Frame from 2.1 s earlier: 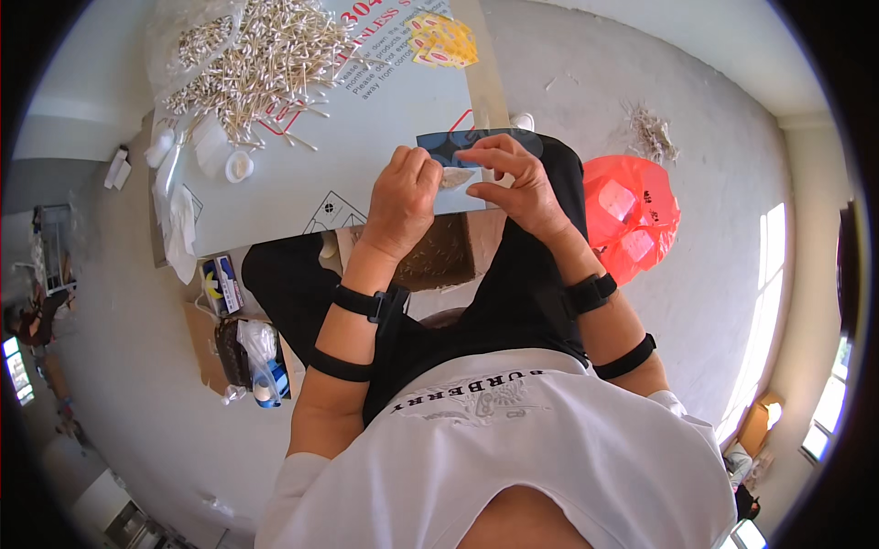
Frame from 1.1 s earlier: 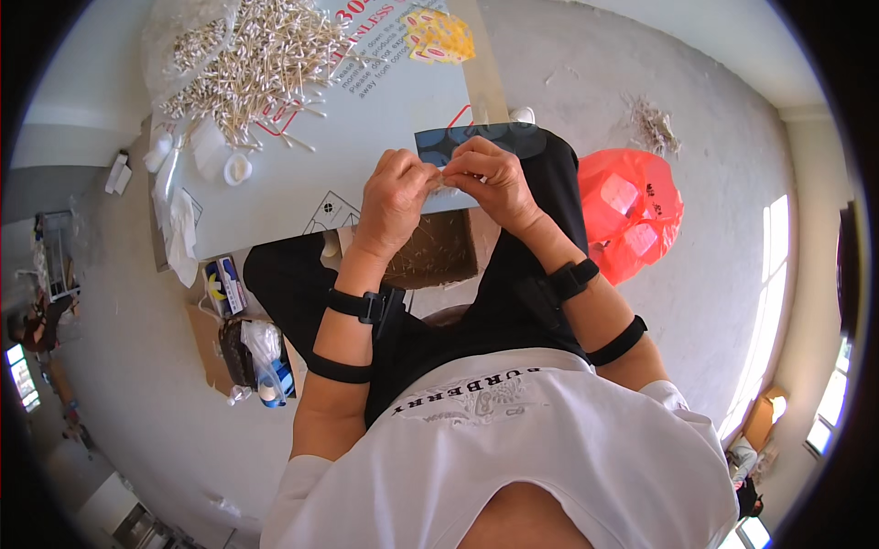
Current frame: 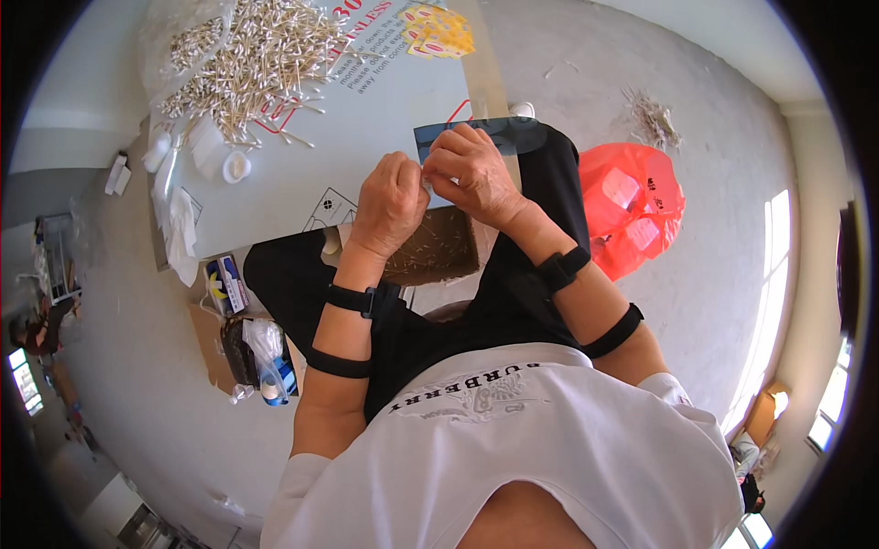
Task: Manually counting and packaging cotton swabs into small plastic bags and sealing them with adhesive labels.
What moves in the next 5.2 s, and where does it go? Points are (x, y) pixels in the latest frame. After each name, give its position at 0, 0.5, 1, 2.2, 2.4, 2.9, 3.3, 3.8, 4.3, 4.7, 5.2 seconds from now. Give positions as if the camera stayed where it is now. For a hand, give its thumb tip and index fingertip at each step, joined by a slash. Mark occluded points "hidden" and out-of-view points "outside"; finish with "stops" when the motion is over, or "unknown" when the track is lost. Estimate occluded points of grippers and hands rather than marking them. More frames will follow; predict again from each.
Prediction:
small clear bag of cotton swabs: (427, 184) (441, 179) (435, 182) (435, 188) (438, 191) (432, 195) (437, 194) (439, 196) (444, 193) (434, 190) (423, 190)
left hand: (415, 181)/(412, 179) (411, 182)/(411, 179) (416, 184)/(416, 175) (428, 196)/(431, 179) (444, 205)/(442, 181) (441, 197)/(438, 184) (432, 192)/(431, 188) (436, 191)/(437, 187) (437, 191)/(433, 186) (403, 188)/(403, 184) (439, 188)/(428, 171)
right hand: (435, 174)/(440, 171) (476, 167)/(477, 164) (446, 175)/(446, 168) (453, 183)/(450, 177) (454, 192)/(451, 178) (451, 193)/(448, 187) (453, 189)/(451, 187) (453, 190)/(450, 187) (453, 186)/(454, 181) (456, 178)/(459, 173) (454, 211)/(458, 181)

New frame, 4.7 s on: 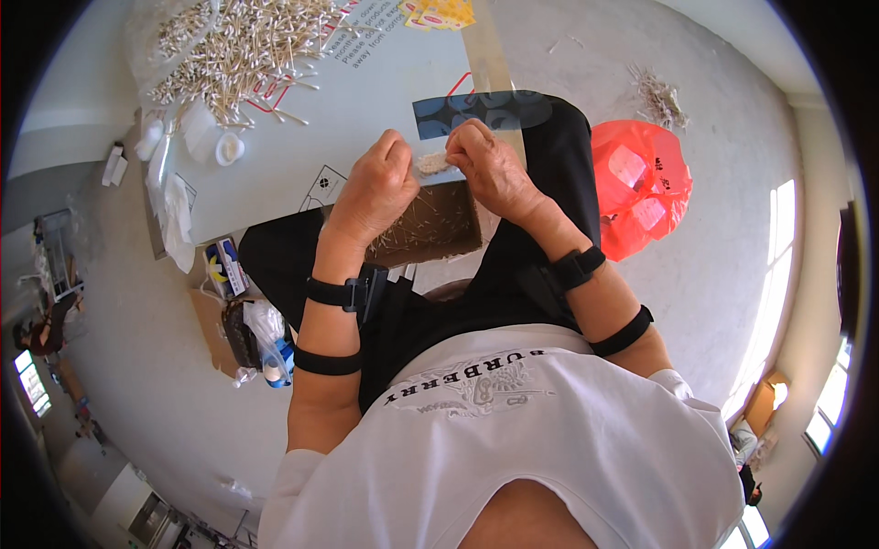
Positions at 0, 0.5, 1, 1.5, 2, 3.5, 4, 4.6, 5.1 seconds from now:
small clear bag of cotton swabs: (433, 166) (420, 167) (451, 196) (441, 196) (444, 191) (444, 168) (452, 162) stops
left hand: (400, 165)/(400, 161) (437, 164)/(426, 147) (481, 210)/(464, 171) (484, 212)/(466, 175) (483, 213)/(462, 162) (449, 184)/(451, 157) (465, 177)/(468, 151) stops
right hand: (456, 154)/(458, 149) (453, 188)/(457, 157) (448, 199)/(437, 171) (443, 196)/(435, 171) (439, 195)/(433, 166) (437, 164)/(431, 140) (448, 159)/(444, 133) stops

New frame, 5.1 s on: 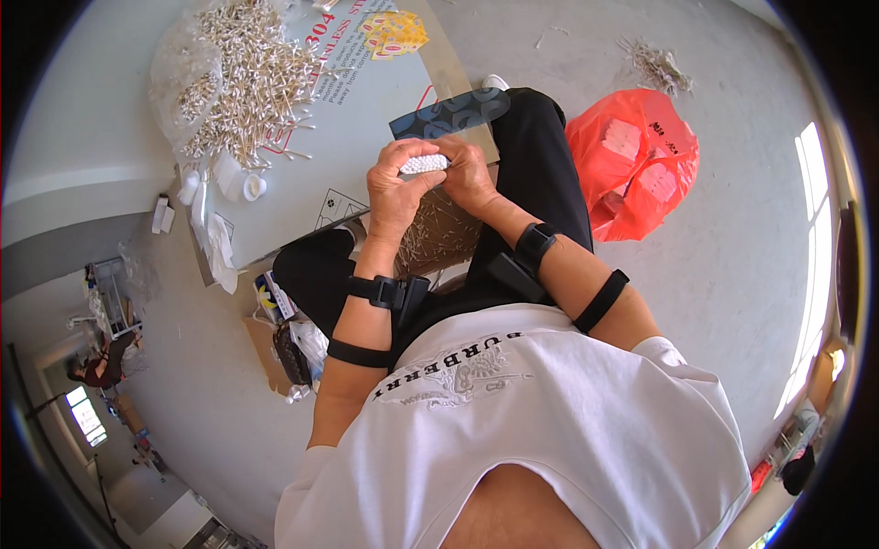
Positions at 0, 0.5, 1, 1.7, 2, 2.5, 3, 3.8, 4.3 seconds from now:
small clear bag of cotton swabs: (424, 165) (421, 166) (424, 164) (411, 157) (417, 169) (409, 166) (405, 168) (414, 168) (412, 166)
left hand: (442, 175)/(434, 154) (442, 175)/(432, 156) (411, 151)/(427, 148) (390, 162)/(389, 133) (415, 182)/(412, 152) (391, 171)/(403, 150) (388, 169)/(402, 152) (422, 175)/(418, 151) (412, 161)/(406, 154)

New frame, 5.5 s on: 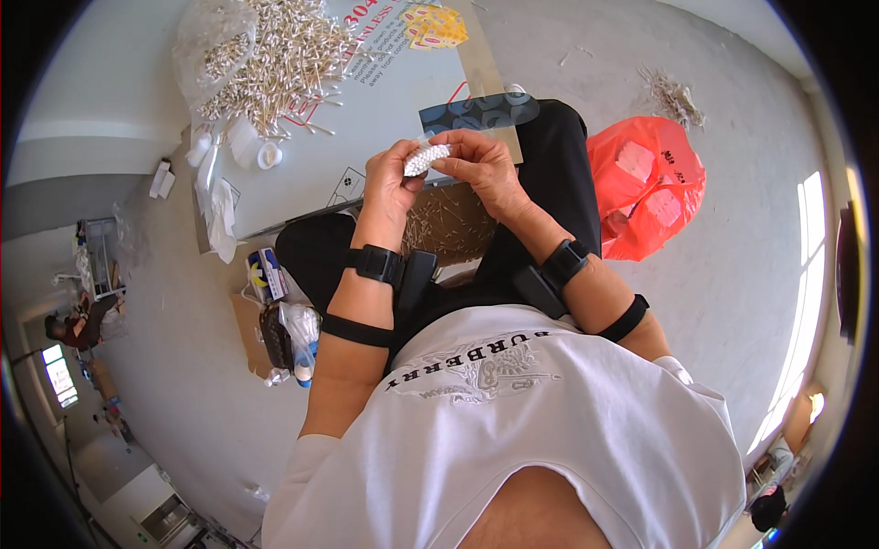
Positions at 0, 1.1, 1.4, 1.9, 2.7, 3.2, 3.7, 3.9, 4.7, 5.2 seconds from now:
small clear bag of cotton swabs: (426, 161) (446, 145) (443, 147) (445, 149) (462, 153) (463, 153) (457, 154) (458, 157) (454, 155) (450, 152)
left hand: (413, 139)/(411, 147) (450, 152)/(447, 138) (445, 150)/(444, 138) (448, 151)/(447, 136) (474, 158)/(463, 134) (450, 132)/(464, 127) (465, 161)/(467, 135) (467, 169)/(470, 139) (462, 163)/(463, 141) (466, 161)/(463, 143)
right hand: (435, 165)/(430, 143) (447, 154)/(445, 140) (450, 150)/(444, 142) (459, 149)/(446, 144) (480, 147)/(466, 145) (475, 150)/(462, 146) (475, 145)/(461, 143) (474, 144)/(465, 142) stops

